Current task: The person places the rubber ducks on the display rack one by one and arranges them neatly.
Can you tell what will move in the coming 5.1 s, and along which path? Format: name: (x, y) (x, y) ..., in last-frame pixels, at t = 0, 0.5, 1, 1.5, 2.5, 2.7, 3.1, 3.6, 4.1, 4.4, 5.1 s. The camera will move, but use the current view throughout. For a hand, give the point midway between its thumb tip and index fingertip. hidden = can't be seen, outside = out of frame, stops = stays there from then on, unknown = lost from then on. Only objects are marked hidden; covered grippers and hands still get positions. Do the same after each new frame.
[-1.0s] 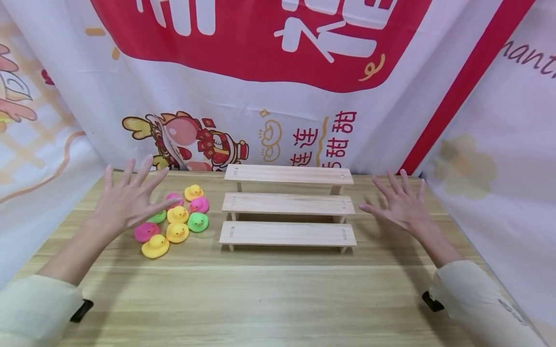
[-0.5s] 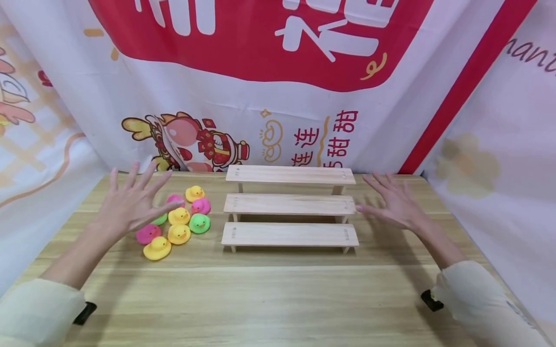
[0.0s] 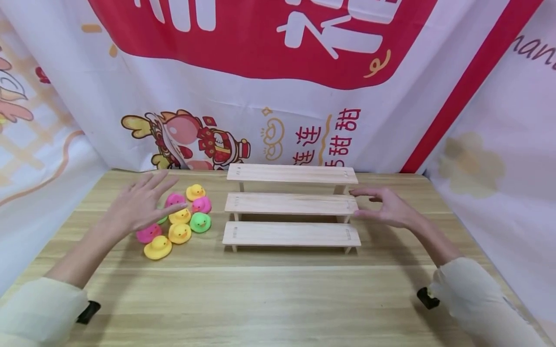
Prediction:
yellow rubber duck: (181, 216) (181, 216) (181, 216) (182, 215) (183, 213) (182, 213) (182, 211) (181, 204) (182, 201) (186, 201) (198, 197)
left hand: (179, 192) (178, 200) (182, 208) (181, 213) (181, 211) (179, 211) (178, 209) (181, 205) (183, 202) (186, 201) (196, 193)

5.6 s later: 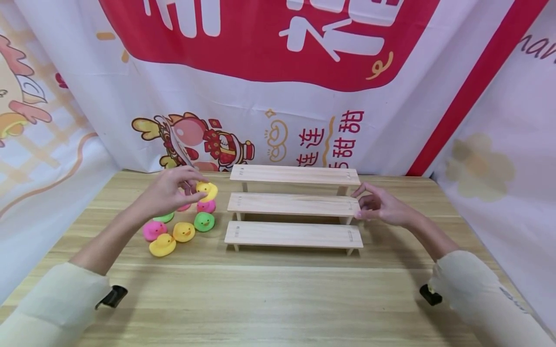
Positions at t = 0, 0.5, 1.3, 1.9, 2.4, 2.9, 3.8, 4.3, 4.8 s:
yellow rubber duck: (207, 192) (209, 184) (224, 175) (243, 174) (256, 174) (272, 175) (307, 174) (327, 173) (338, 172)
left hand: (204, 190) (207, 183) (223, 173) (241, 172) (254, 172) (270, 173) (307, 172) (327, 172) (339, 170)

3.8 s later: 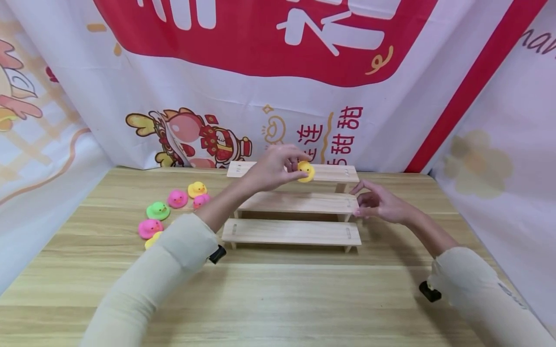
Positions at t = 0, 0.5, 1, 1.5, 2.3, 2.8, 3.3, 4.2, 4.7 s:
yellow rubber duck: (305, 172) (326, 170) (336, 170) stops
left hand: (305, 169) (325, 169) (337, 167) (338, 166) (328, 166) (303, 166) (268, 172) (200, 174) (181, 186)

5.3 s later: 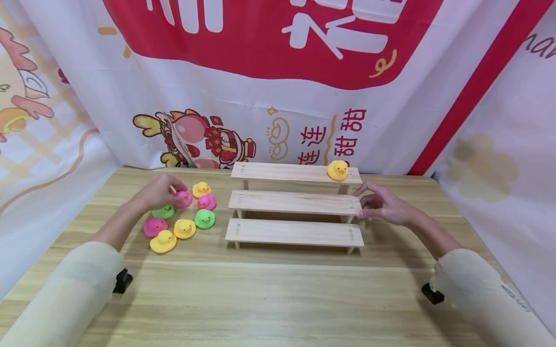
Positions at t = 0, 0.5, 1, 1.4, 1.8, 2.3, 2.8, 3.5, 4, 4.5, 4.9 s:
pink rubber duck: (182, 199) (182, 199) (182, 197) (185, 193) (192, 186) (206, 182) (214, 178) (219, 166) (235, 163) (251, 163) (263, 165)
left hand: (184, 196) (183, 197) (182, 195) (185, 191) (191, 186) (203, 182) (210, 177) (217, 164) (232, 160) (249, 160) (261, 162)

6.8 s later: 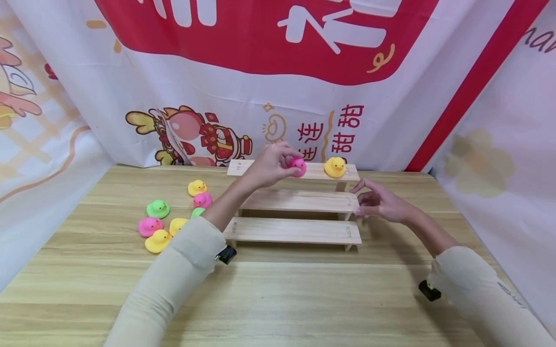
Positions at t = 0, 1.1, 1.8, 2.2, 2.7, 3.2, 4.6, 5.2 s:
left hand: (296, 165) (297, 165) (279, 165) (263, 169) (234, 170) (212, 175) (199, 185) (193, 185)

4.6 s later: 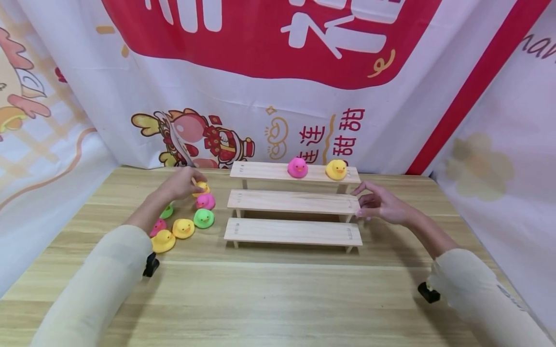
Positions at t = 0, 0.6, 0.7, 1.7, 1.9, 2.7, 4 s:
yellow rubber duck: (201, 189) (198, 188) (199, 188) (195, 188) (196, 187) (208, 178) (232, 164)
left hand: (202, 186) (196, 186) (196, 186) (194, 190) (197, 189) (206, 178) (229, 162)

